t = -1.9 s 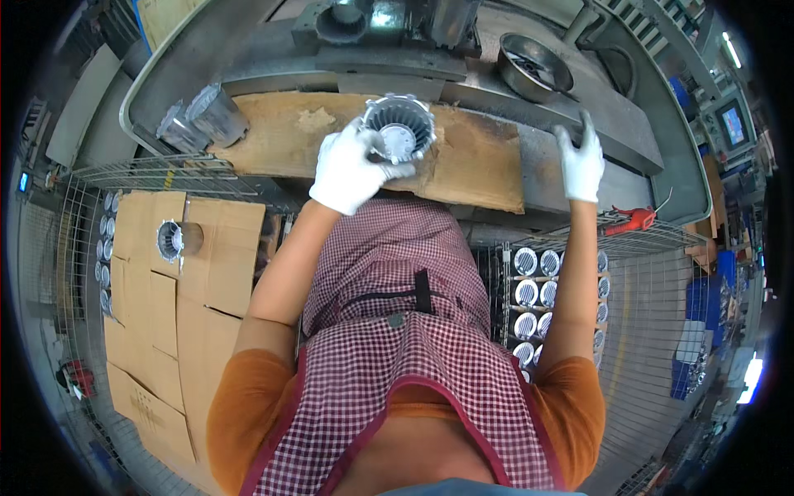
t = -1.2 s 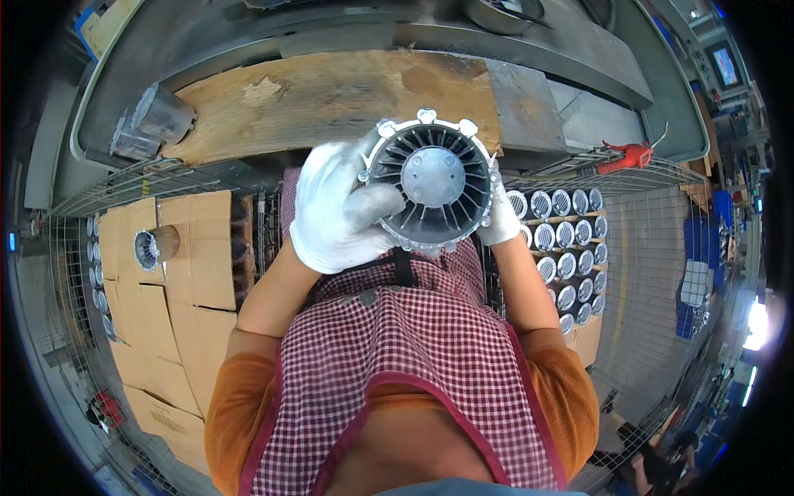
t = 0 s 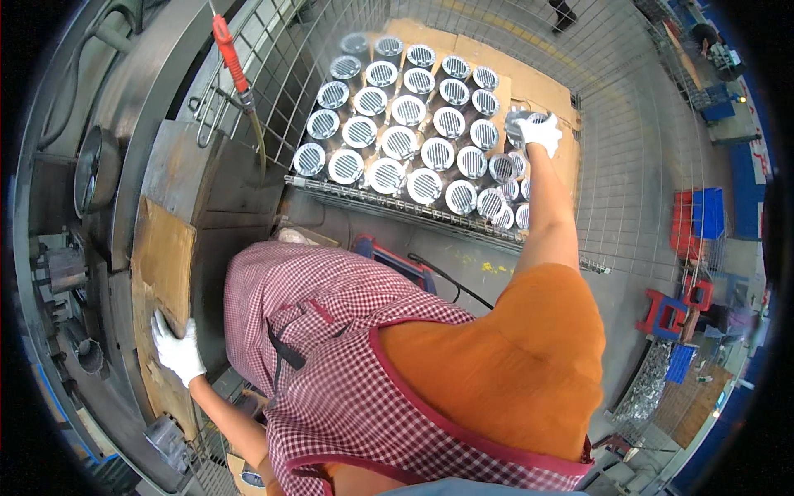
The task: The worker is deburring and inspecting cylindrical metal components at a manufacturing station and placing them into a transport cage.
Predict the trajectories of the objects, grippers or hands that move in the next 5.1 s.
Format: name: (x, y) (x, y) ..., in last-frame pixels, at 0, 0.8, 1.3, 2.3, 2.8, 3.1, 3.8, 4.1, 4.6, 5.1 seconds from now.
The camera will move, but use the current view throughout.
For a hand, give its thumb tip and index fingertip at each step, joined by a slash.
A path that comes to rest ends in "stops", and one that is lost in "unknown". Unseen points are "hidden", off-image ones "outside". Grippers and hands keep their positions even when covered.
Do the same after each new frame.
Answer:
finned metal cylinder housing: (526, 128) (508, 128) (508, 129) hidden hidden hidden hidden hidden hidden (511, 136)
finned metal cylinder housing: (165, 436) (165, 436) (165, 436) (165, 436) (165, 436) (163, 430) (152, 402) stops
left hand: (189, 321)/(154, 313) (194, 330)/(156, 319) (191, 324)/(156, 315) (201, 313)/(164, 310) (159, 340)/(139, 344) (149, 421)/(148, 425) (138, 339)/(126, 345) (151, 321)/(139, 326) (153, 340)/(138, 344) (153, 338)/(136, 343)
right hand: (516, 119)/(550, 115) (491, 128)/(513, 118) (500, 126)/(512, 127) (289, 92)/(292, 80) (178, 80)/(205, 64) (177, 74)/(204, 55) (182, 58)/(209, 38) (180, 59)/(205, 41) (180, 98)/(193, 85) (157, 104)/(187, 102)

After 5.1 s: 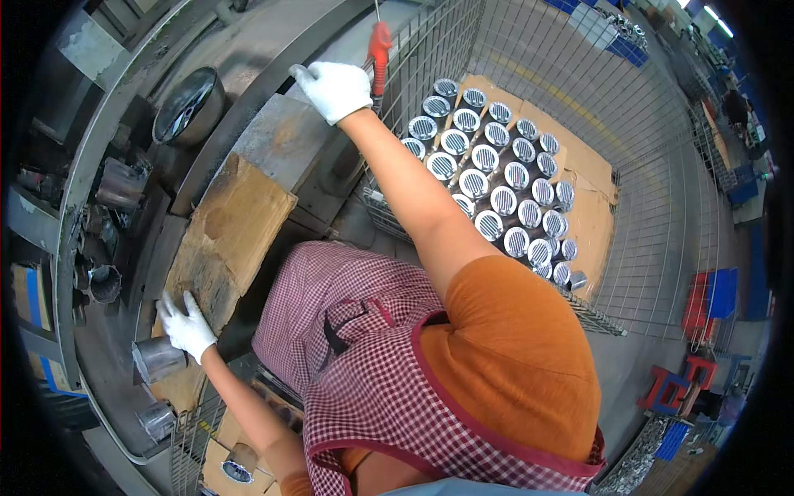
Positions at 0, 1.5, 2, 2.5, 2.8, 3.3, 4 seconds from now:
right hand: (293, 72)/(315, 85) (297, 74)/(322, 84) (301, 73)/(321, 83) (290, 75)/(308, 89) (292, 74)/(310, 88) (289, 72)/(305, 86) (326, 63)/(342, 65)

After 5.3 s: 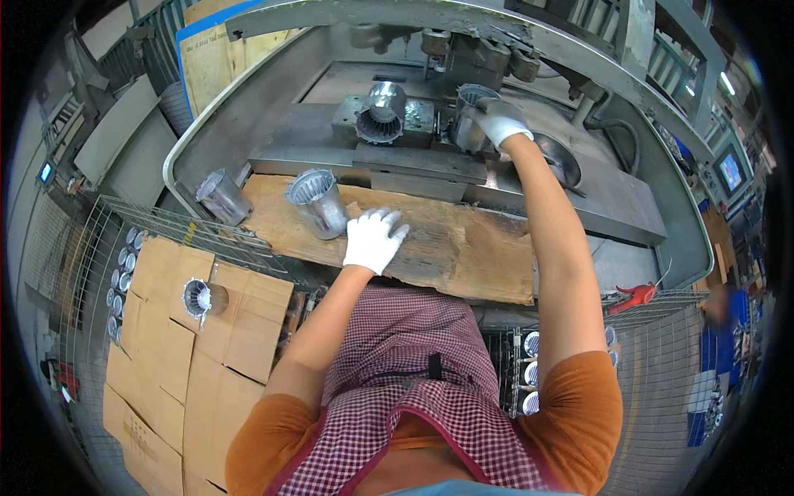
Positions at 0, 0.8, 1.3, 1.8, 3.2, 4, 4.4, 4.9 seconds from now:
finned metal cylinder housing: (318, 203) (318, 203) (318, 203) (325, 208) hidden (341, 110) stops
finned metal cylinder housing: (474, 118) (444, 231) (444, 231) (444, 231) (444, 231) (466, 241) (452, 232) (463, 248)
finned metal cylinder housing: (382, 112) (360, 109) (434, 103) stops
red air blow gun: (634, 296) (634, 296) (634, 296) (634, 296) (643, 296) (505, 298) (493, 285) (512, 284)
left hand: (404, 227)/(395, 213) (370, 120)/(354, 120) (428, 124)/(424, 111) (350, 184)/(324, 190) (391, 186)/(369, 150) (451, 255)/(480, 218) (446, 248)/(460, 209) (466, 262)/(474, 242)
right hand: (467, 110)/(478, 111) (458, 202)/(473, 184) (425, 143)/(446, 142) (431, 139)/(451, 135) (622, 279)/(639, 283) (482, 304)/(481, 308) (479, 292)/(482, 293) (497, 294)/(502, 276)

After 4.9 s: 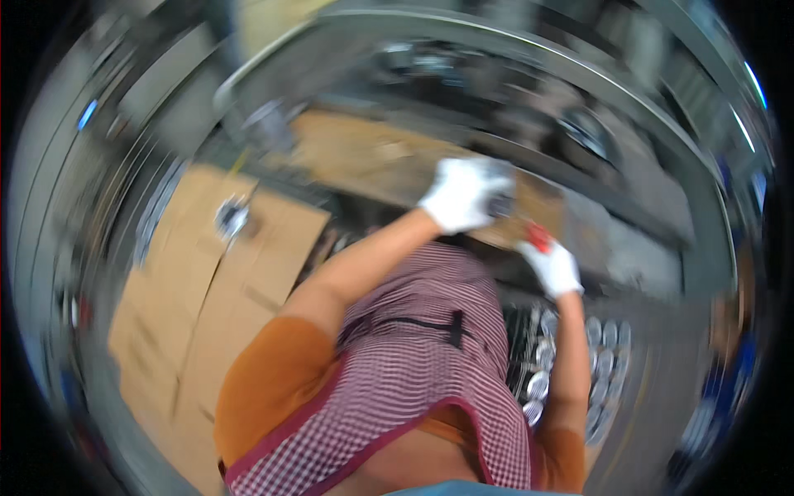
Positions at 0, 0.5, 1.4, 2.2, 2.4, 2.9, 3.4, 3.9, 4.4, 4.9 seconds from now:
finned metal cylinder housing: (494, 191) (484, 183) (441, 159) stops
red air blow gun: (537, 237) (548, 231) (682, 267) (656, 284) stops
small dark-handled brush: (591, 151) (591, 151) (591, 151) (591, 151) (591, 151) (591, 151) (592, 146) (534, 50) (593, 128) hidden
left hand: (495, 208)/(505, 189) (496, 200)/(506, 178) (465, 173)/(446, 145) (392, 145)/(379, 128) (392, 145)/(380, 126) (407, 160)/(399, 153) (403, 157)/(396, 154) (402, 156)/(396, 154) (400, 146)/(392, 136) (420, 172)/(394, 137)
right hand: (522, 247)/(529, 234) (537, 234)/(540, 225) (668, 257)/(670, 262) (625, 227)/(619, 240) (620, 227)/(616, 242) (600, 217)/(609, 210) (597, 156)/(608, 155) (525, 53)/(537, 58) (599, 128)/(606, 133) (613, 208)/(631, 197)

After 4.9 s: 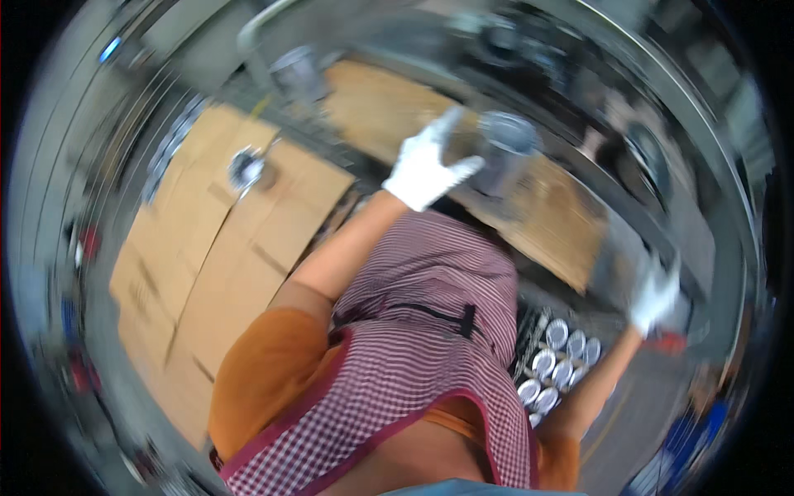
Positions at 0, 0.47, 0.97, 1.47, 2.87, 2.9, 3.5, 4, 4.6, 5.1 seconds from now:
flattened printed cardboard box: (174, 236) (174, 236) (160, 231) (103, 214) (155, 374) (158, 367) (115, 406) (39, 294) (649, 182) (581, 467)
left hand: (471, 160)/(449, 112) (243, 175)/(220, 185) (197, 211)/(208, 204) (114, 212)/(119, 211) (222, 340)/(228, 325) (212, 331)/(219, 316) (80, 350)/(73, 337) (113, 345)/(61, 305) outside (530, 473)/(539, 482)
right hand: (655, 256)/(674, 250) (626, 300)/(644, 297) (643, 295)/(657, 292) (610, 225)/(631, 206) outside outside (334, 30)/(320, 35) outside (667, 395)/(669, 378) outside

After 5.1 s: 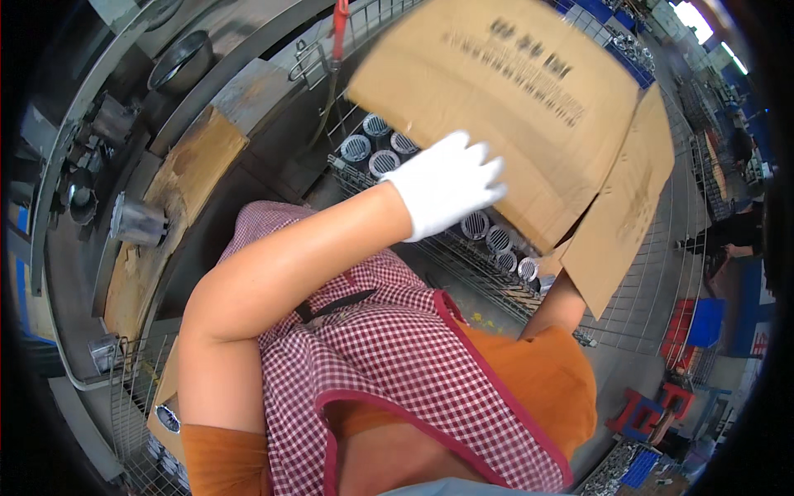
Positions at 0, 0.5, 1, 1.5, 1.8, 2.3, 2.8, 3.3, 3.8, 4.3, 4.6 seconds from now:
finned metal cylinder housing: (139, 221) (139, 221) (139, 221) (139, 221) (139, 221) (139, 221) (139, 221) (144, 218) (171, 205) (263, 172) (371, 152)
flattened printed cardboard box: (521, 118) (483, 156) (471, 150) (464, 170) (462, 168) (458, 158) (419, 140) stops
left hand: (471, 203)/(491, 188) (312, 219)/(316, 193) (272, 238)/(265, 222) (246, 238)/(238, 226) (246, 246)/(241, 235) (233, 254)/(228, 246) (122, 269)/(121, 269) (171, 230)/(146, 230) (193, 241)/(161, 226) (243, 223)/(199, 160) (167, 204)/(143, 200)
right hand: (586, 184)/(577, 177) (537, 192)/(532, 188) (515, 197)/(512, 196) (482, 233)/(494, 224) (471, 227)/(482, 211) (425, 217)/(450, 201) (303, 179)/(305, 174) (213, 194)/(213, 187) (194, 161)/(173, 169) (294, 134)/(268, 147) (366, 144)/(385, 119)

